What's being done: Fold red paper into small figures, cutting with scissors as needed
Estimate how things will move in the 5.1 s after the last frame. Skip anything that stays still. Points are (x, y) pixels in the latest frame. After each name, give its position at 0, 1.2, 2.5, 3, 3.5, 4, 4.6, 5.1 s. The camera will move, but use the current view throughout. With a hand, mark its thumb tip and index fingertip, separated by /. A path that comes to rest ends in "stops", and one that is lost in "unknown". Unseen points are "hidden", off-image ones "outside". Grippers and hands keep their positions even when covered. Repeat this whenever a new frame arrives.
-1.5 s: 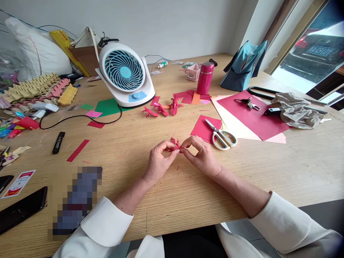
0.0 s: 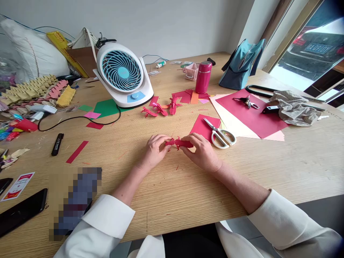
left hand: (170, 145)/(172, 139) (173, 146)/(176, 143) (171, 148)/(176, 144) (173, 148)/(177, 144) (175, 148)/(177, 144) (175, 149)/(178, 144) (177, 151)/(181, 147) (177, 152)/(181, 148)
right hand: (182, 146)/(181, 142) (181, 149)/(180, 146) (182, 150)/(177, 146) (181, 150)/(180, 146) (181, 145)/(184, 145) (181, 146)/(183, 147) stops

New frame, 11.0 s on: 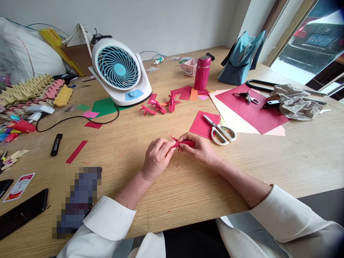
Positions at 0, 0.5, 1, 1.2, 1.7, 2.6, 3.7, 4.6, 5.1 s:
left hand: (174, 147)/(176, 145) (174, 148)/(178, 146) (174, 148)/(178, 145) (174, 148)/(177, 144) (174, 148)/(177, 143) (174, 147)/(176, 145) (175, 147)/(176, 139) (173, 147)/(176, 144) (172, 144)/(171, 134)

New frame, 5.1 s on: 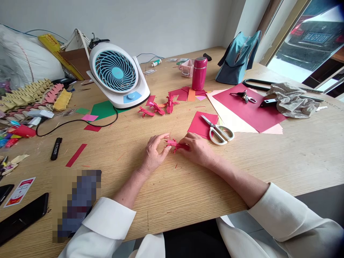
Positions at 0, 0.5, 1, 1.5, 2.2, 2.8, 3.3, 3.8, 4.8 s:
left hand: (170, 145)/(170, 136) (162, 141)/(161, 134) (164, 142)/(164, 143) (171, 148)/(171, 147) (168, 146)/(170, 147) (169, 146)/(172, 136) (168, 147)/(172, 143) (169, 146)/(172, 142) (170, 148)/(172, 146)

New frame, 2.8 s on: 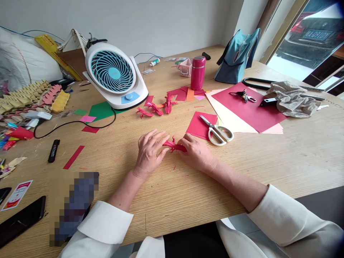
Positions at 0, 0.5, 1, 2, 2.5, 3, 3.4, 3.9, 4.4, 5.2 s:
left hand: (167, 148)/(170, 137) (166, 148)/(170, 145) (167, 148)/(170, 144) (168, 149)/(170, 147) (169, 152)/(172, 149) (168, 152)/(173, 148) (172, 153)/(175, 147) (171, 151)/(172, 147) stops
right hand: (180, 150)/(179, 148) (178, 148)/(178, 148) (178, 147)/(173, 146) (177, 147)/(176, 147) stops

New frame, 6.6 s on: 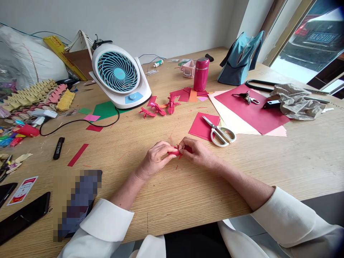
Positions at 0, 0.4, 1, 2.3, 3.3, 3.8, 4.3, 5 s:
left hand: (175, 155)/(178, 153) (175, 154)/(177, 152) (176, 155)/(178, 153) (175, 152)/(176, 149) (175, 151)/(176, 149) (174, 152)/(178, 146) (174, 152)/(177, 148) (171, 152)/(173, 145)
right hand: (181, 151)/(181, 153) (179, 151)/(180, 150) (180, 151)/(181, 151) (178, 148)/(181, 147) stops

